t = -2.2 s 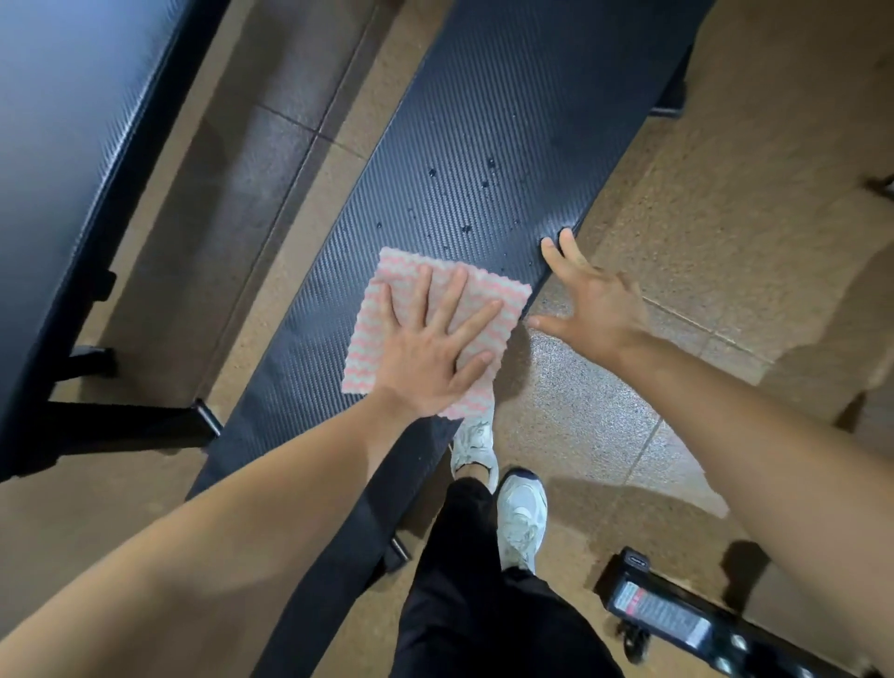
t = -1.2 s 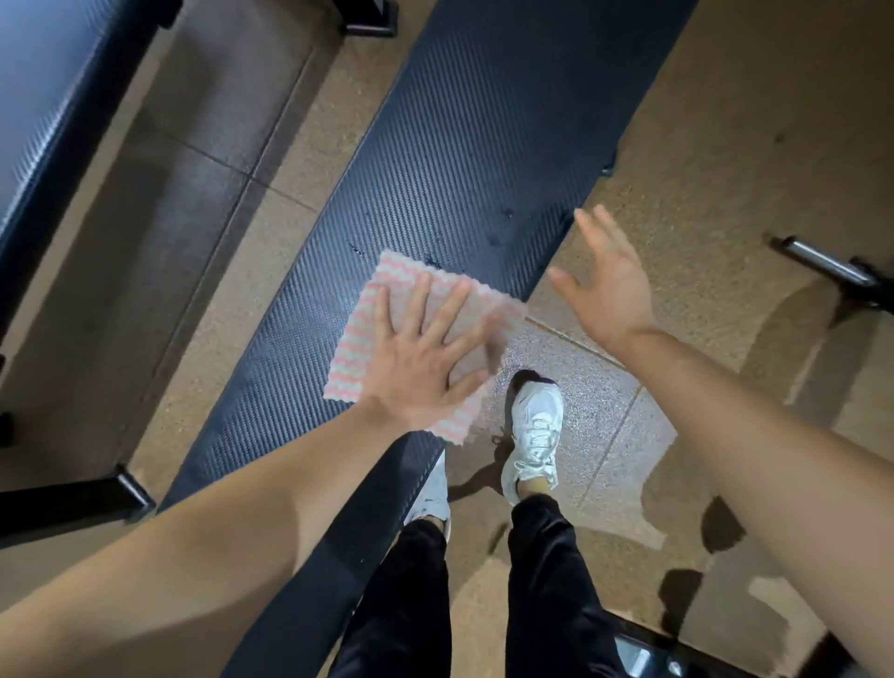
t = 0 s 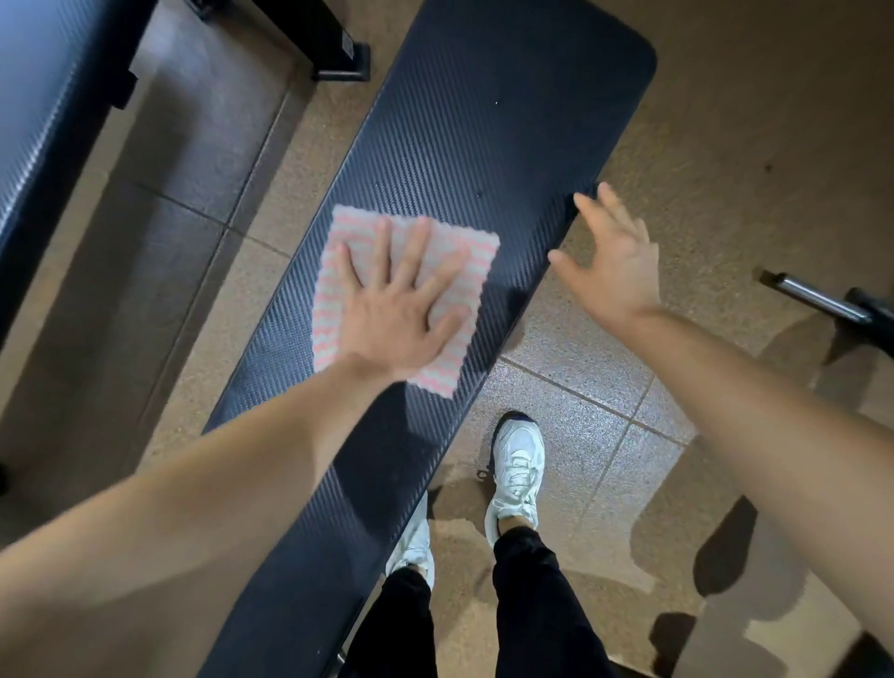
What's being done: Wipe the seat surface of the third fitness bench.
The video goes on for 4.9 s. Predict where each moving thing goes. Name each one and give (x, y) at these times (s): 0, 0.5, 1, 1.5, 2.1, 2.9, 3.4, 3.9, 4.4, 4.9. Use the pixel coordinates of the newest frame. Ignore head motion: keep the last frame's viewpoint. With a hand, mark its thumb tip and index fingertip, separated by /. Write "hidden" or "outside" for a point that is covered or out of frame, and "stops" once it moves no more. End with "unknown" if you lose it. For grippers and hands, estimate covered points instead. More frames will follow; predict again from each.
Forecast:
pink and white striped rag: (402, 298) (419, 261) (468, 250) (424, 135) (517, 157) (565, 70) (588, 58) (623, 25) outside outside
left hand: (457, 303)/(455, 249) (484, 259)/(467, 205) (517, 264)/(524, 208) (479, 128)/(463, 73) (583, 177)/(588, 117) (654, 80)/(634, 29) (512, 96)/(478, 57) (509, 149)/(444, 109) (510, 149)/(446, 110) (515, 153)/(450, 113)
right hand: (554, 253)/(580, 194) (551, 245)/(574, 182) (612, 175)/(633, 114) (596, 162)/(630, 88) (661, 92)/(669, 61) (691, 116)/(694, 78) (555, 126)/(585, 45) (635, 27)/(654, 21) (651, 2)/(591, 13) outside

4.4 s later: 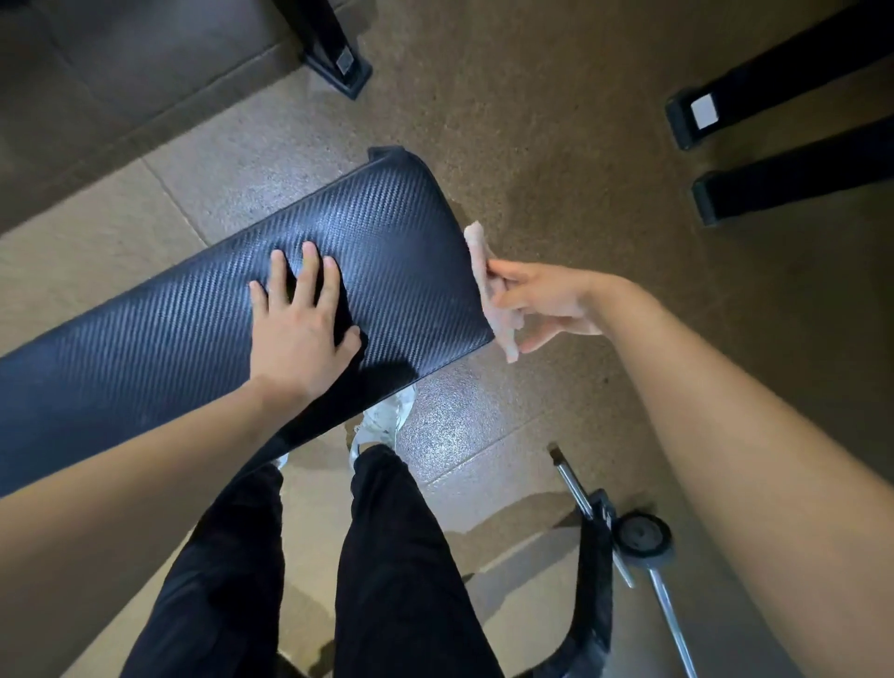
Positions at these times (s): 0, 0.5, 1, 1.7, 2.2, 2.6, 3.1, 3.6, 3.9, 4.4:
pink and white striped rag: (492, 291) (464, 235) (357, 153) (241, 227) (100, 297) outside outside outside outside outside
left hand: (352, 330)/(322, 265) (355, 335)/(325, 268) (338, 342)/(323, 277) (129, 376)/(125, 347) (7, 452)/outside outside outside outside outside outside
right hand: (492, 316)/(471, 273) (472, 248)/(451, 231) (374, 158)/(369, 149) (250, 219)/(243, 232) (119, 297)/(110, 301) outside/(0, 356) outside outside outside outside

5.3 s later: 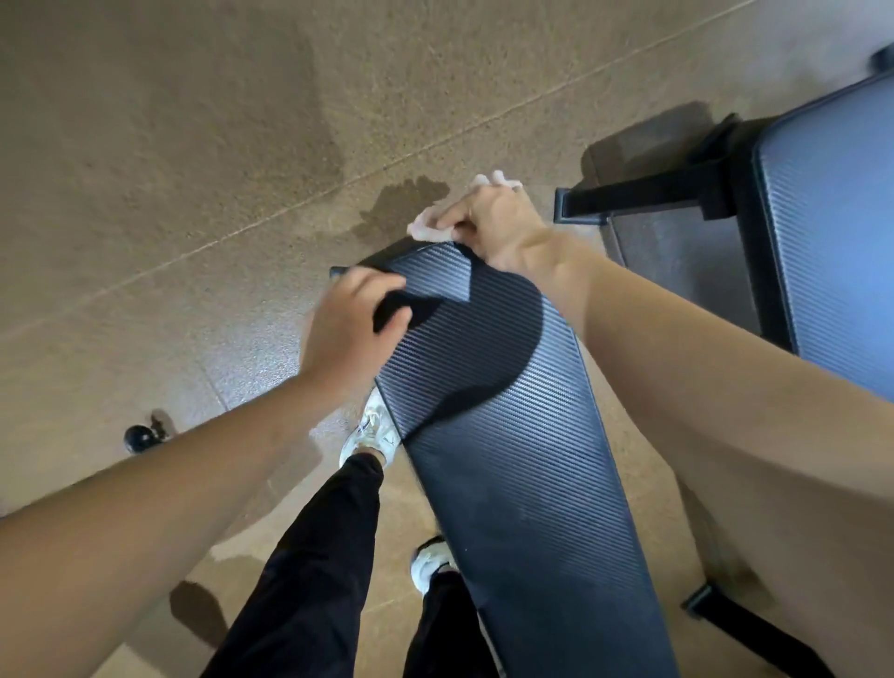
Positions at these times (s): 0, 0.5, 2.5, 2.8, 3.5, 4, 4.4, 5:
pink and white striped rag: (444, 221) (404, 229) (379, 406) (420, 488) (461, 603) (477, 631) (493, 654) outside
left hand: (404, 307)/(400, 281) (418, 248)/(407, 217) (367, 354)/(359, 350) (391, 374)/(379, 375) (436, 474)/(414, 464) (444, 515)/(429, 516) (471, 630)/(500, 610) (475, 647)/(515, 624)
right hand: (450, 227)/(434, 228) (424, 254)/(413, 219) (382, 429)/(364, 417) (470, 501)/(425, 480) (471, 608)/(467, 599) (487, 644)/(484, 634) (508, 670)/(493, 647) outside

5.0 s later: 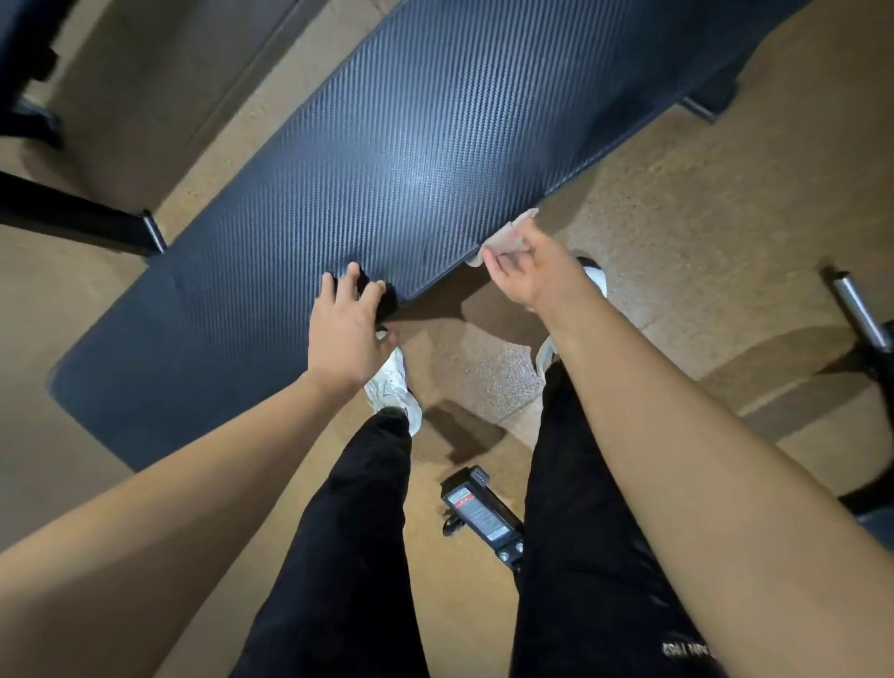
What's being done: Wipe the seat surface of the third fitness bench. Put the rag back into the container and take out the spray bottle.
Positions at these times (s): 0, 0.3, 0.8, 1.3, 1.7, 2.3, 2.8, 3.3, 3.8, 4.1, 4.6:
pink and white striped rag: (506, 239) (578, 184) (746, 57) outside outside outside outside hidden outside outside outside
left hand: (395, 332)/(375, 286) (466, 258)/(444, 214) (602, 195)/(581, 114) (698, 118)/(677, 33) (710, 104)/(696, 18) (690, 17)/outside unknown
right hand: (513, 221)/(505, 234) (598, 156)/(578, 176) (773, 20)/(741, 43) outside outside outside unknown

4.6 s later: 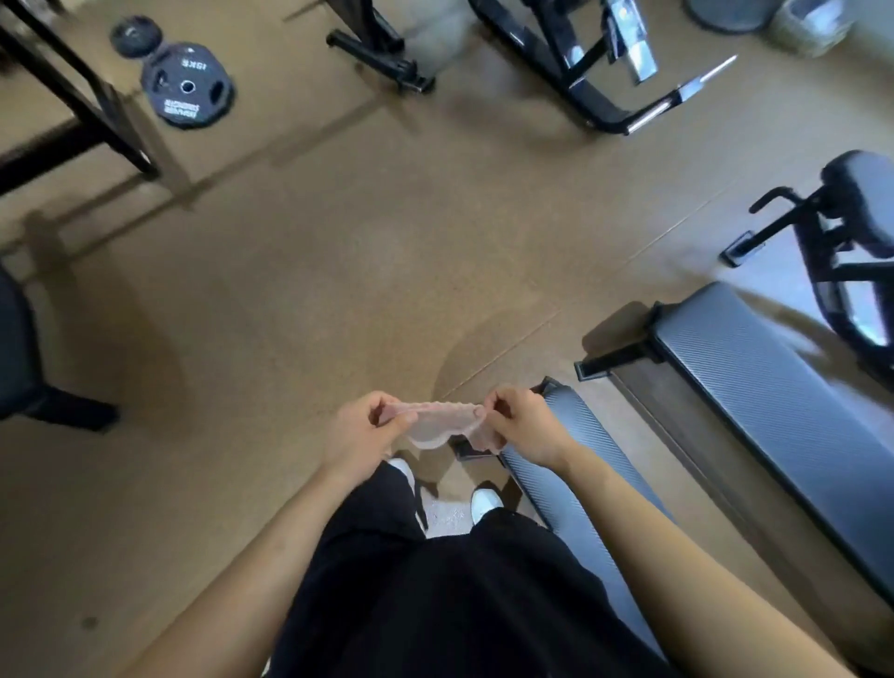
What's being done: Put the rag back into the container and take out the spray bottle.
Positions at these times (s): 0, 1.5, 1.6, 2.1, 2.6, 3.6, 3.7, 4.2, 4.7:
pink and white striped rag: (440, 422) (690, 142) (716, 131) (834, 59) outside outside outside outside outside
left hand: (412, 415)/(405, 421) (745, 17)/(734, 20) (770, 2)/(765, 5) outside outside outside outside outside outside
right hand: (483, 411)/(488, 421) (787, 50)/(782, 62) (814, 12)/(807, 27) outside outside outside outside outside outside

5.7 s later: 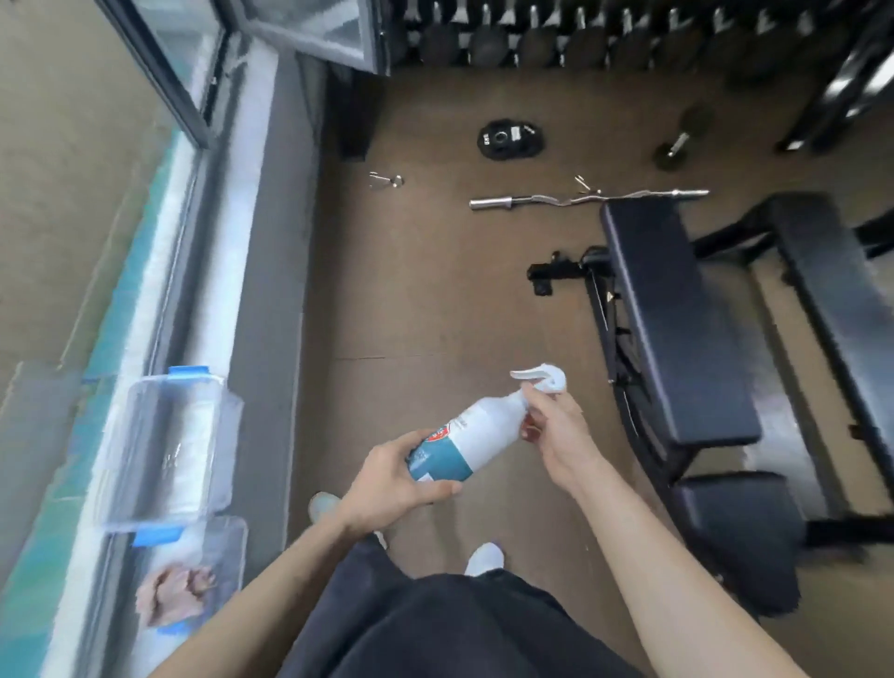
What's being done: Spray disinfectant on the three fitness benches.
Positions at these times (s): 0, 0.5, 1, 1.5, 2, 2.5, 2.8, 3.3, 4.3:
white spray bottle with teal label: (478, 432) (722, 512) (820, 548) (830, 643) (827, 661) (789, 543) (754, 455) (713, 355) (684, 226)
left hand: (457, 490)/(448, 451) (742, 554)/(717, 521) (827, 551)/(824, 529) outside/(849, 654) outside/(842, 677) (793, 586)/(782, 557) (767, 486)/(744, 460) (742, 367)/(715, 357) (709, 211)/(691, 219)
right hand: (523, 389)/(520, 386) (804, 479)/(803, 483) outside outside outside (886, 494)/(866, 506) (828, 384)/(813, 401) (758, 280)/(756, 293) (713, 148)/(709, 168)

